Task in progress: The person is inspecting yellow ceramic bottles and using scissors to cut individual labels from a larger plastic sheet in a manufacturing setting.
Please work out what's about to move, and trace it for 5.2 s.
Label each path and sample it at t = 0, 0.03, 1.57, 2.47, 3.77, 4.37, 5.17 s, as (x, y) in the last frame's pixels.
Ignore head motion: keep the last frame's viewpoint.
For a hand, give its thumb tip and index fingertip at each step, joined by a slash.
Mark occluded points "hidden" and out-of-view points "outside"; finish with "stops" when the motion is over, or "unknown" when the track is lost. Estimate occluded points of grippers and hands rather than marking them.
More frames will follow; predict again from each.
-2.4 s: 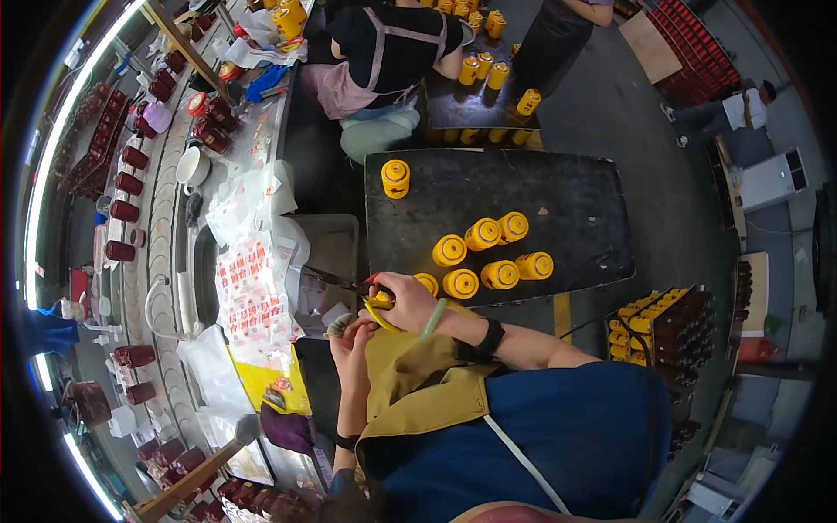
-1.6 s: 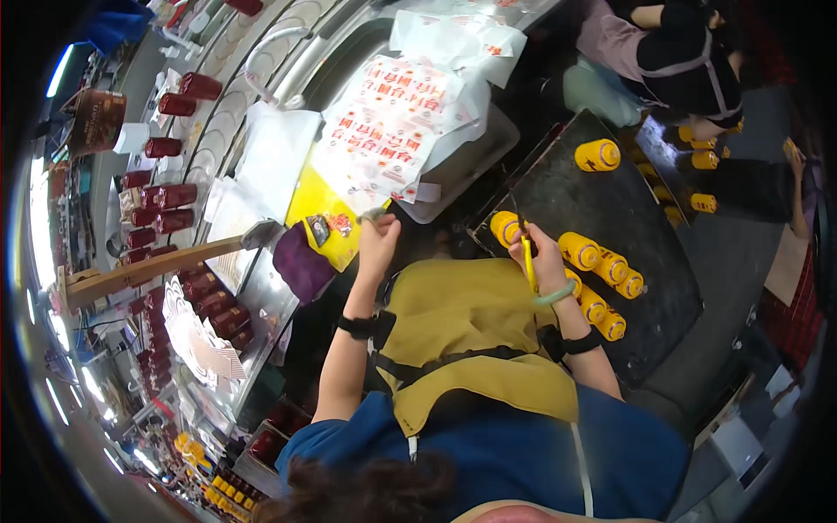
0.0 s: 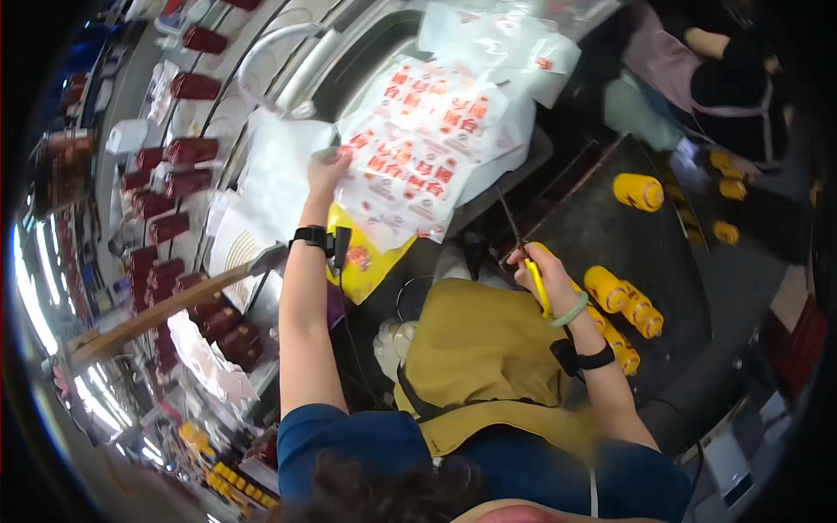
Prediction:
yellow and red handled scissors: (526, 254) (518, 250) (406, 199) (386, 193) (381, 188) (378, 185) (383, 175)
small red printed label piece: (348, 152) (344, 156) (348, 151) (347, 162) (345, 165) (343, 165) (343, 177)
left hand: (344, 158)/(336, 157) (344, 158)/(337, 156) (343, 155)/(344, 139) (340, 168)/(344, 151) (340, 171)/(342, 152) (340, 170)/(340, 152) (346, 184)/(334, 162)
right hand: (507, 273)/(514, 262) (502, 270)/(509, 260) (396, 199)/(404, 221) (383, 190)/(392, 226) (380, 181)/(392, 220) (372, 182)/(396, 216) (379, 168)/(396, 206)

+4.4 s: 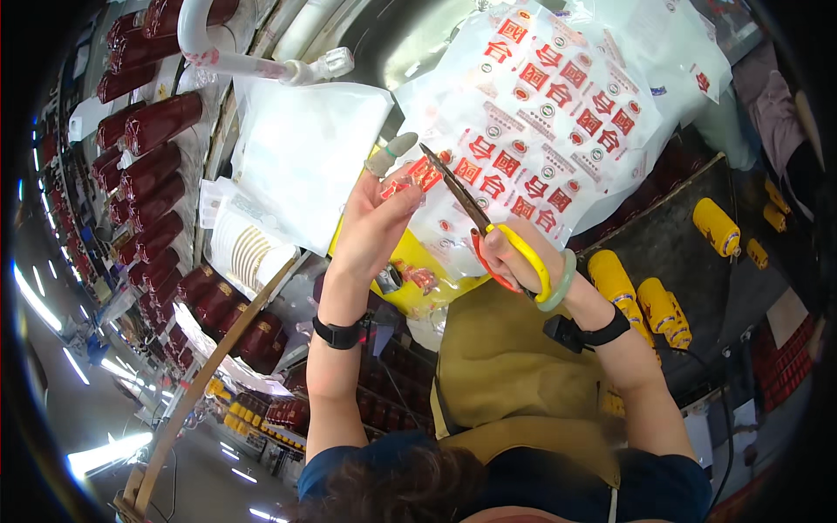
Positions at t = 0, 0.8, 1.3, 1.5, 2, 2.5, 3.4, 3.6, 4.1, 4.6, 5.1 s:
yellow and red handled scissors: (485, 225) (493, 208) (488, 186) (450, 163) (483, 190) (534, 197) (504, 280) stops
small red printed label piece: (420, 174) (409, 178) (426, 217) (417, 217) (400, 225) (458, 214) (426, 208) (421, 209) (422, 214) (432, 220) (431, 219)
left hand: (419, 191)/(410, 142) (416, 192)/(391, 148) (429, 225)/(399, 189) (423, 222)/(411, 195) (413, 235)/(375, 204) (456, 227)/(423, 180) (424, 213)/(406, 165) (424, 212)/(402, 165) (423, 217)/(399, 165) (430, 227)/(409, 166) (430, 227)/(411, 162)
right hand: (487, 235)/(504, 269) (497, 209)/(504, 254) (451, 215)/(482, 204) (439, 195)/(452, 184) (437, 229)/(453, 197) (490, 232)/(508, 203) (484, 315)/(504, 298) (483, 313)/(501, 301) (497, 321)/(514, 306) (496, 304)/(512, 307) (505, 309)/(517, 311)

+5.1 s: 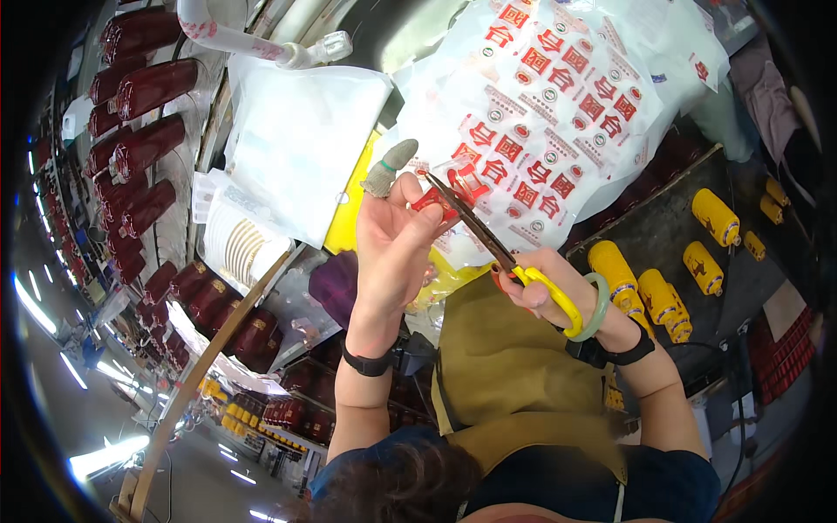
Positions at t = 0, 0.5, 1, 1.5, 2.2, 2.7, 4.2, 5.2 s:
yellow and red handled scissors: (511, 265) (501, 261) (492, 249) (488, 230) (569, 236) (715, 339) (693, 328) (594, 281)
small red printed label piece: (434, 201) (424, 202) (412, 203) (399, 198) (525, 241) (716, 308) hidden hidden
left hand: (434, 209)/(413, 144) (426, 206)/(406, 145) (417, 207)/(399, 148) (391, 204)/(370, 177) (526, 254)/(504, 202) (624, 293)/(634, 251) (571, 258)/(566, 225) (407, 117)/(388, 107)
right hand: (515, 294)/(524, 299) (507, 286)/(518, 300) (505, 267)/(506, 282) (497, 225)/(503, 277) (540, 249)/(551, 248) (714, 313)/(710, 317) (705, 313)/(695, 315) (567, 307)/(579, 263)

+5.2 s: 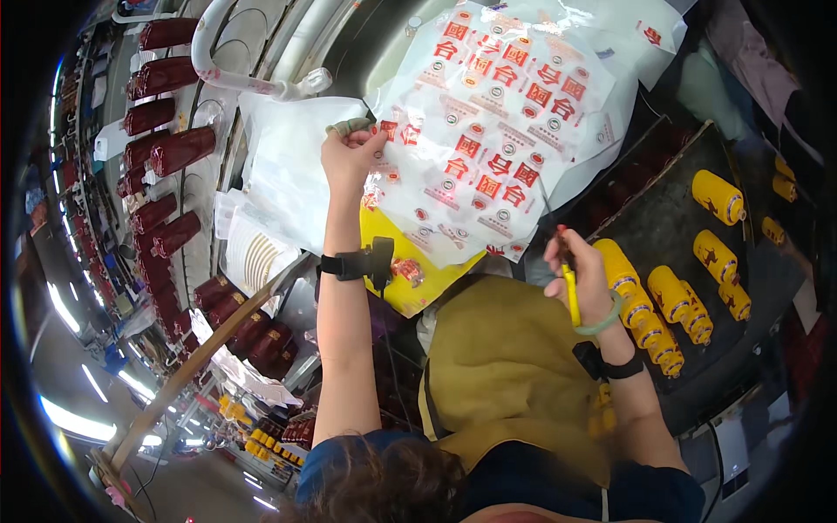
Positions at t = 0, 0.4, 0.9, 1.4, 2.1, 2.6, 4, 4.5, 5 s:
yellow and red handled scissors: (565, 261) (474, 267) (468, 255) (477, 247) (481, 246) (483, 248) (507, 172) (522, 172) (531, 191)
small red printed label piece: (386, 132) (372, 133) (404, 164) (422, 172) (428, 180) (429, 179) (454, 196) (462, 197) (458, 205)
left hand: (385, 134)/(370, 128) (371, 136)/(364, 125) (390, 171)/(387, 145) (409, 180)/(405, 149) (415, 187)/(408, 152) (416, 188)/(408, 150) (406, 184)/(389, 158) (378, 181)/(379, 166) (456, 227)/(429, 192)
right hand: (535, 288)/(551, 247) (453, 297)/(467, 269) (457, 271)/(463, 277) (475, 253)/(483, 275) (491, 258)/(488, 281) (480, 253)/(490, 287) (467, 195)/(489, 192) (474, 197)/(500, 197) (472, 207)/(497, 211)

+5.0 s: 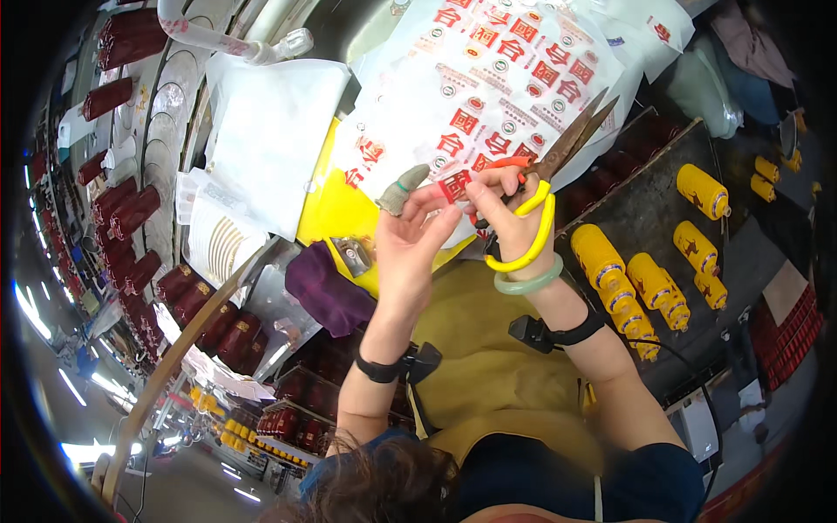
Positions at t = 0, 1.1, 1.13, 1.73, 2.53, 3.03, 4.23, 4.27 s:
yellow and red handled scissors: (539, 175) (536, 257) (536, 257) (533, 257) (525, 259) (516, 250) (396, 107) (396, 107)
small red printed label piece: (456, 186) (460, 217) (460, 217) (456, 216) (452, 218) (434, 222) (389, 194) (389, 193)
left hand: (453, 210)/(422, 170) (457, 221)/(458, 149) (458, 221)/(458, 150) (451, 219)/(452, 148) (446, 224)/(451, 156) (436, 228)/(434, 155) (384, 203)/(347, 173) (383, 202)/(350, 172)
right hand: (473, 189)/(500, 194) (526, 295)/(549, 273) (526, 294)/(549, 273) (523, 296)/(549, 268) (514, 286)/(542, 277) (503, 275)/(524, 274) (409, 132)/(416, 117) (410, 133)/(417, 119)

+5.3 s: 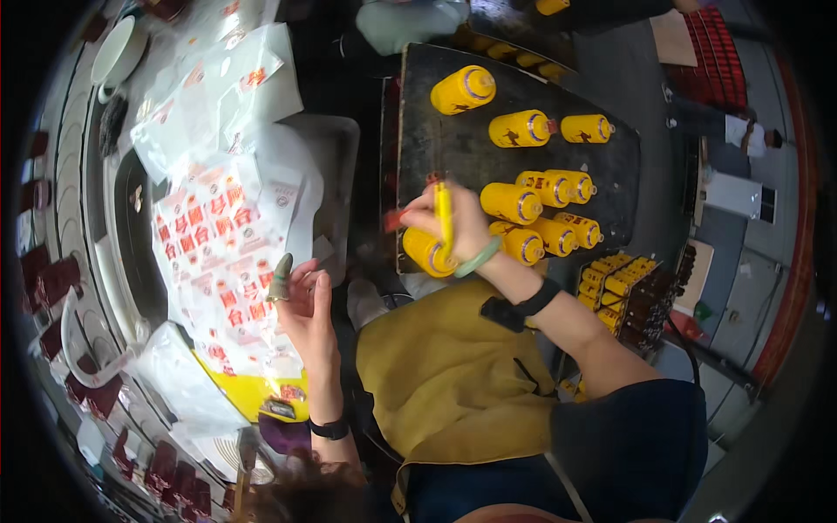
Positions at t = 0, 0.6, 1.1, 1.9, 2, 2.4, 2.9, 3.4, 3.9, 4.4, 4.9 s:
yellow and red handled scissors: (439, 190) (519, 91) (521, 90) (517, 88) (519, 86) (526, 100) (441, 167) (368, 226) (299, 359) (291, 359) (277, 359)
small red printed label piece: (394, 220) (481, 83) (482, 81) (484, 78) (484, 77) hidden hidden hidden hidden hidden hidden
clear film scrap with red character: hidden hidden hidden hidden hidden hidden hidden (200, 311) (200, 326) (216, 333) (218, 334)
left hand: (324, 280)/(290, 257) (384, 249)/(355, 227) (371, 254)/(346, 236) (364, 257)/(344, 242) (363, 258)/(344, 243) (353, 274)/(331, 259) (226, 299)/(175, 309) (191, 310)/(177, 307) (192, 340)/(181, 335) (207, 348)/(196, 339) (211, 349)/(196, 339)
right hand: (410, 219)/(421, 208) (486, 86)/(504, 89) (483, 85)/(503, 89) (487, 86)/(502, 83) (487, 86)/(503, 83) (506, 90)/(514, 90) (417, 186)/(420, 174) (350, 244)/(351, 228) (303, 391)/(301, 356) (284, 385)/(306, 367) (267, 378)/(310, 367)

